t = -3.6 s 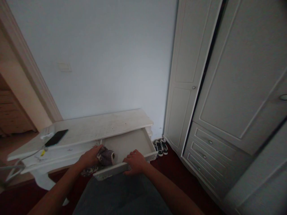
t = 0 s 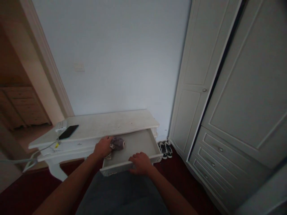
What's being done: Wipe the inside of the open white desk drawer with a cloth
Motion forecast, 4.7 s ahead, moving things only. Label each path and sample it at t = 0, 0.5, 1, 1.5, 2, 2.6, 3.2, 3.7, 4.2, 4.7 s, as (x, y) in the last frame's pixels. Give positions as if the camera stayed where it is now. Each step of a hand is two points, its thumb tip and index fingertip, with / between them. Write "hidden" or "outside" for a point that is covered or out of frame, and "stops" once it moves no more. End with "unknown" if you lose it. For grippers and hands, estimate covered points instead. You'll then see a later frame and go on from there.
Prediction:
grey-brown patterned cloth: (117, 145) (122, 168) (138, 163) (143, 146) (139, 147) (138, 146) (123, 154) (142, 154) (138, 156) (156, 153)
left hand: (111, 146)/(113, 140) (116, 172)/(121, 160) unknown
right hand: (128, 171)/(130, 162) (131, 161)/(129, 148) (136, 161)/(135, 148) (148, 145)/(139, 142) (143, 144)/(144, 135) (131, 149)/(139, 133) (122, 163)/(123, 147) (139, 161)/(141, 145) (139, 168)/(137, 149) (157, 161)/(153, 143)

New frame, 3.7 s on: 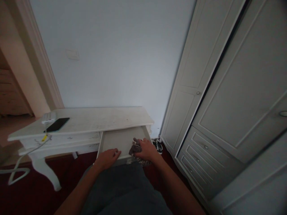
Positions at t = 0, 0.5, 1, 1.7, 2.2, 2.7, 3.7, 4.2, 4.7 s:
grey-brown patterned cloth: (137, 149) (132, 152) (150, 149) (150, 143) (145, 126) (152, 143) (122, 152) (143, 150) (114, 153)
left hand: (120, 151)/(118, 155) (120, 151)/(117, 155) (119, 151)/(117, 156) (119, 152)/(117, 156) (119, 152)/(117, 156) (123, 151)/(118, 158) (115, 150)/(118, 150) (115, 147)/(116, 150) (113, 149)/(116, 147)
right hand: (133, 156)/(136, 141) (133, 162)/(132, 145) (151, 156)/(148, 140) (155, 147)/(148, 137) (147, 128)/(144, 122) (153, 149)/(148, 142) (121, 161)/(122, 148) (141, 154)/(139, 143) (112, 161)/(112, 148)

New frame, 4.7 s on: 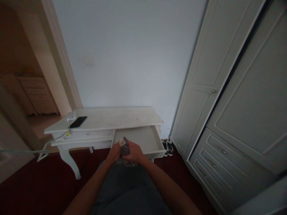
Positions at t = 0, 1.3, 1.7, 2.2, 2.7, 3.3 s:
grey-brown patterned cloth: (125, 150) (125, 140) (140, 136) (142, 136) stops
left hand: (124, 147)/(126, 145) (127, 145)/(126, 150) (127, 148)/(126, 153) (132, 158)/(129, 156) stops
right hand: (123, 158)/(123, 146) (126, 148)/(126, 138) (140, 139)/(138, 133) (143, 144)/(142, 133) (139, 140)/(142, 134) (144, 137)/(142, 132)

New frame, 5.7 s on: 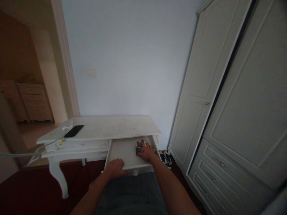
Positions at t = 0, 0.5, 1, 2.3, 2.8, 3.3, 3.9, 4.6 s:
grey-brown patterned cloth: (141, 148) (141, 149) (141, 149) (142, 147) (121, 152) (137, 145) (134, 149) (123, 155)
left hand: (128, 172)/(122, 170) (127, 172)/(122, 170) (128, 172)/(122, 169) (128, 172)/(123, 167) (128, 172)/(125, 166) (129, 173)/(125, 168) (128, 173)/(124, 167) (123, 178)/(123, 174)
right hand: (138, 155)/(141, 144) (140, 152)/(141, 144) (138, 156)/(140, 145) (141, 150)/(142, 141) (124, 155)/(121, 150) (137, 150)/(138, 142) (137, 155)/(135, 145) (128, 161)/(122, 149)

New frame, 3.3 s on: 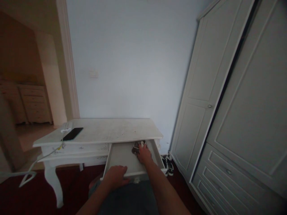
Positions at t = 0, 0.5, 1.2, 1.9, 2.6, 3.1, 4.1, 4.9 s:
grey-brown patterned cloth: (138, 149) (134, 154) (123, 159) (124, 150) (145, 168) hidden hidden (111, 156)
left hand: (129, 179)/(125, 173) (129, 179)/(124, 173) (124, 185)/(123, 181) (130, 180)/(124, 179) (125, 167)/(123, 174) (126, 165)/(125, 154) unknown
right hand: (138, 154)/(139, 145) (138, 159)/(136, 149) (128, 166)/(122, 153) (124, 152)/(126, 144) (149, 172)/(142, 172) (117, 179)/(112, 167) (136, 187)/(139, 173) (136, 186)/(139, 173)

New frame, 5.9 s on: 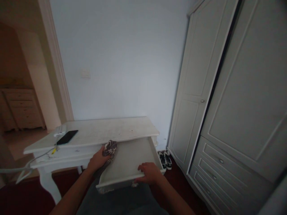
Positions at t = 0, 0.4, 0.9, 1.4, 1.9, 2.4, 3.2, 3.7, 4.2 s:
grey-brown patterned cloth: (110, 150) (112, 149) (113, 150) (114, 151) (113, 150) (112, 165) (110, 165) (113, 152) (113, 151)
left hand: (109, 154)/(106, 147) (110, 154)/(108, 148) (109, 155)/(109, 147) (109, 155)/(110, 147) (110, 154)/(109, 146) (104, 173)/(108, 161) (104, 172)/(105, 159) (110, 156)/(109, 150) (109, 156)/(109, 149)

